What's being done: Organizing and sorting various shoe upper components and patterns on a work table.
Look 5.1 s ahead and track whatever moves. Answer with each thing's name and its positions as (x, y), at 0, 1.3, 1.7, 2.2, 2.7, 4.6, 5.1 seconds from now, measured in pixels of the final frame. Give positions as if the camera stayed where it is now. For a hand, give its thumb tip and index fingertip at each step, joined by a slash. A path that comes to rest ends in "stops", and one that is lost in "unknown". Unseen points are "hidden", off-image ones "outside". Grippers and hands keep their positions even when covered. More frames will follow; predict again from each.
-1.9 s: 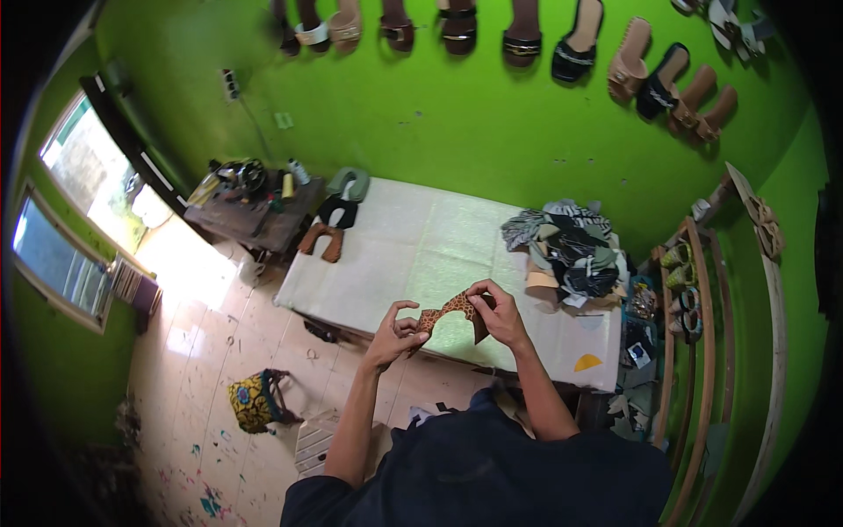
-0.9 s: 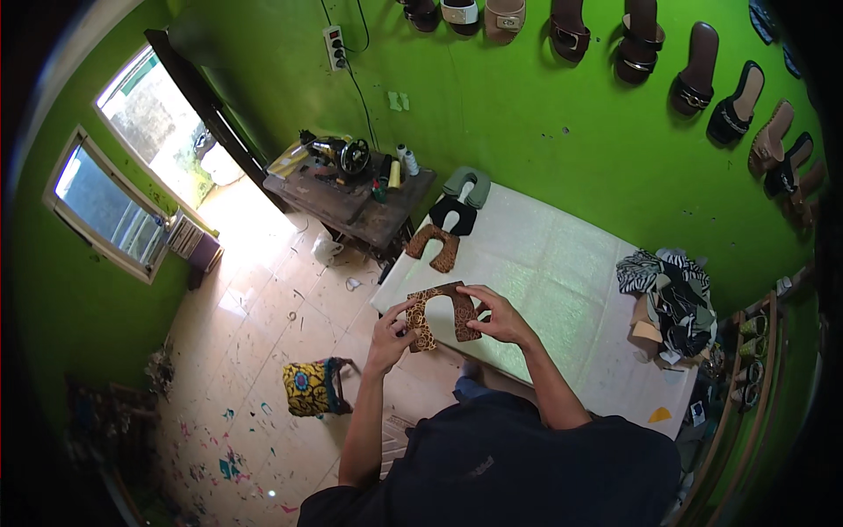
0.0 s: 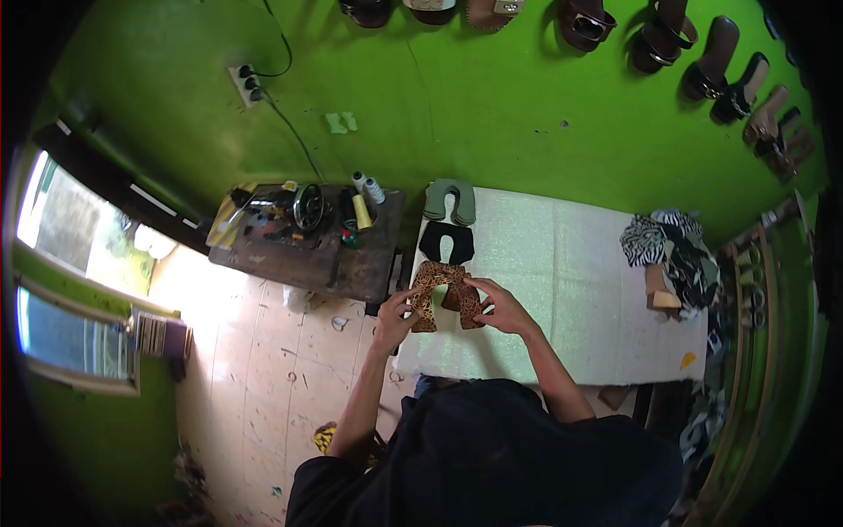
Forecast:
left hand: (420, 314)/(420, 290) (424, 295)/(427, 273) (425, 296)/(429, 273) (421, 293)/(431, 269) (419, 305)/(430, 277) (619, 352)/(620, 344) (651, 337)/(649, 332)
right hand: (476, 321)/(465, 282) (457, 305)/(462, 279) (460, 305)/(466, 282) (457, 302)/(459, 273) (457, 310)/(453, 280) (626, 391)/(637, 378) (663, 372)/(673, 361)

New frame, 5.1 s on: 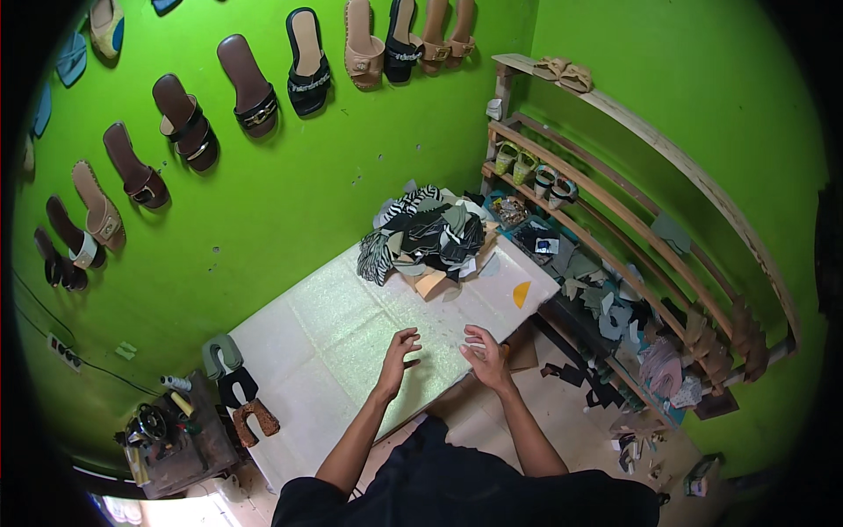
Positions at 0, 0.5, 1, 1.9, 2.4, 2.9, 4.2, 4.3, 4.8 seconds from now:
black leather shoe upper: hidden hidden (413, 219) (412, 216) (418, 207) (425, 185) (369, 284) (358, 300) (315, 390)
left hand: (409, 340)/(415, 333) (400, 295)/(406, 292) (388, 278)/(392, 278) (405, 259)/(390, 257) (403, 249)/(386, 246) (406, 249)/(392, 246) (366, 341)/(348, 338) (359, 355)/(340, 352) (319, 430)/(303, 419)
right hand: (461, 350)/(468, 330) (453, 299)/(457, 282) (426, 274)/(424, 259) (428, 229)/(428, 215) (448, 221)/(447, 212) (460, 193)/(461, 187) (419, 298)/(402, 272) (410, 308)/(394, 282) (372, 380)/(366, 367)

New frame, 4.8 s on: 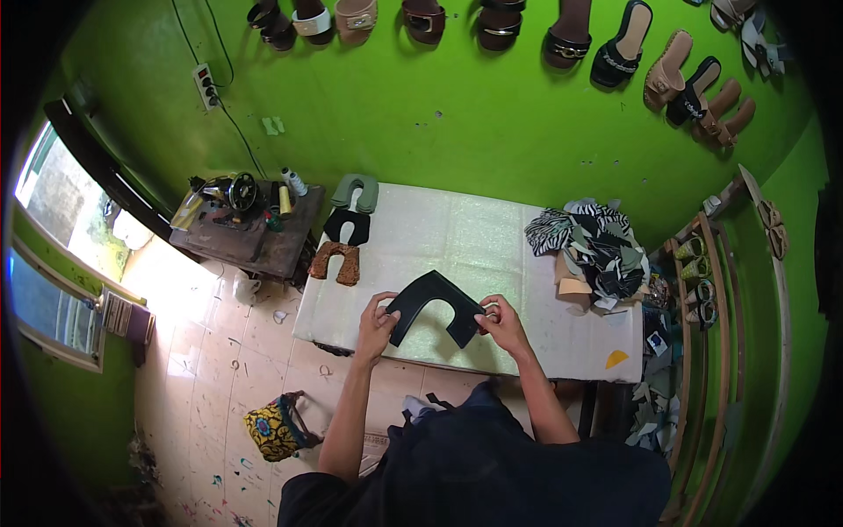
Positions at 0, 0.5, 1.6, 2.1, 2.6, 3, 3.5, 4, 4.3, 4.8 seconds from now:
black leather shoe upper: (436, 286) (416, 271) (406, 232) (417, 204) stops
left hand: (401, 316)/(397, 297) (384, 315)/(374, 290) (371, 264)/(370, 245) (386, 230)/(386, 213) (390, 228)/(388, 211) (398, 250)/(394, 233) (404, 252)/(395, 234) (396, 234)/(394, 221) (376, 242)/(383, 239) (425, 272)/(431, 267)
right hand: (478, 318)/(483, 305) (457, 305)/(458, 292) (438, 265)/(439, 253) (443, 235)/(444, 224) (442, 231)/(444, 219) (424, 245)/(430, 229) (424, 237)/(429, 228) (424, 232)/(436, 218) (427, 251)/(444, 243) (476, 301)/(494, 292)

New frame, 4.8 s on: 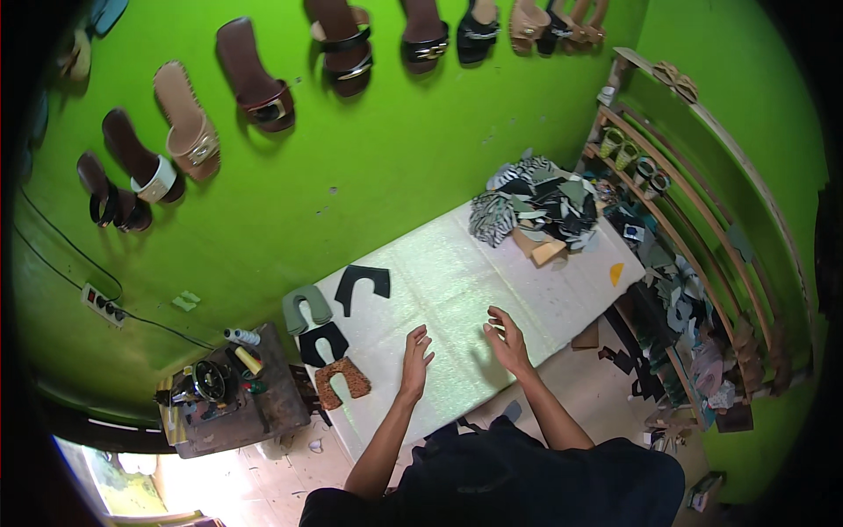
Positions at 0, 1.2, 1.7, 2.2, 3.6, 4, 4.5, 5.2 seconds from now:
black leather shoe upper: hidden hidden hidden (553, 192) (546, 191) (548, 189) (555, 176) (571, 164)
left hand: (425, 340)/(424, 329) (556, 253)/(552, 245) (548, 218)/(542, 216) (556, 205)/(550, 204) (534, 199)/(528, 197) (538, 207)/(531, 202) (541, 188)/(535, 183) (555, 170)/(550, 160)
right hand: (486, 329)/(492, 310) (602, 256)/(605, 242) (593, 217)/(594, 206) (566, 202)/(575, 193) (555, 189)/(556, 182) (559, 199)/(561, 186) (568, 181)/(568, 175) (580, 160)/(578, 157)

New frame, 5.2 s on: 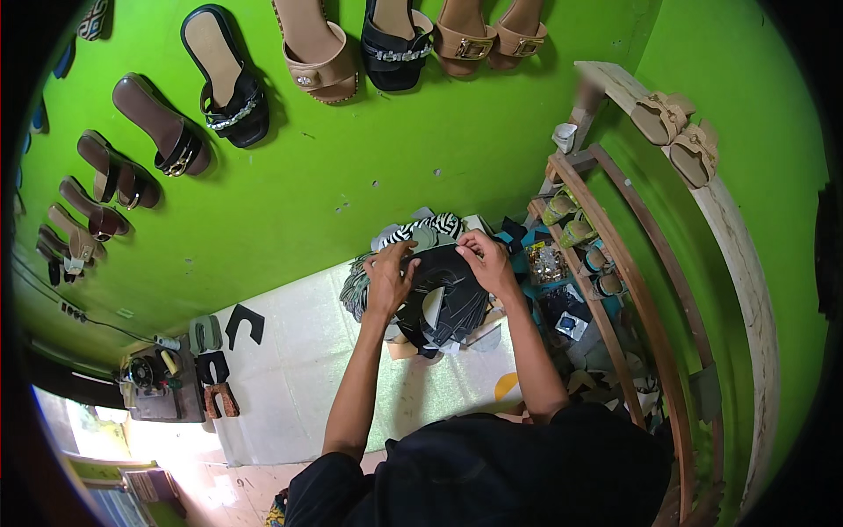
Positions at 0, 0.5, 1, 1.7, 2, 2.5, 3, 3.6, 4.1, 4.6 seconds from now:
black leather shoe upper: (439, 260) (403, 275) (352, 340) (292, 440) (282, 446) (246, 399) (235, 379) (236, 374) (236, 331) (247, 313)
left hand: (416, 262)/(412, 248) (372, 303)/(371, 299) (332, 384)/(325, 371) (279, 442)/(273, 429) (261, 444)/(249, 429) (233, 414)/(233, 407) (225, 400)/(222, 392) (225, 390)/(223, 381) (221, 353)/(221, 345) (231, 332)/(233, 326)
right hand: (461, 250)/(463, 243) (452, 292)/(448, 268) (404, 347)/(396, 329) (308, 439)/(308, 428) (291, 440)/(283, 426) (264, 403)/(256, 383) (267, 391)/(261, 369) (269, 397)/(266, 386) (266, 352)/(263, 344) (273, 325)/(272, 320)

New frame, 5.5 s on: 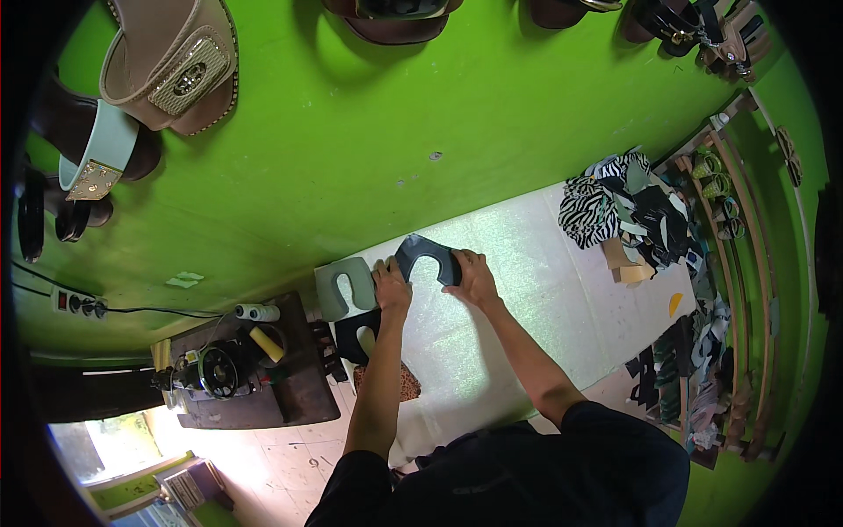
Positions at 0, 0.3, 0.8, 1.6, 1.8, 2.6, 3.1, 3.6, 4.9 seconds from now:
left hand: (401, 282)/(393, 263) (402, 289)/(395, 268) (406, 295)/(398, 272) (426, 312)/(412, 296) (411, 353)/(408, 341) (516, 380)/(514, 363) (633, 366)/(626, 352) (667, 326)/(659, 316) (639, 212)/(633, 211)
right hand: (450, 286)/(457, 250) (450, 290)/(455, 252) (452, 289)/(455, 258) (450, 319)/(464, 283) (463, 352)/(473, 322) (581, 381)/(594, 356) (653, 372)/(662, 351) (688, 340)/(694, 320) (672, 231)/(676, 218)

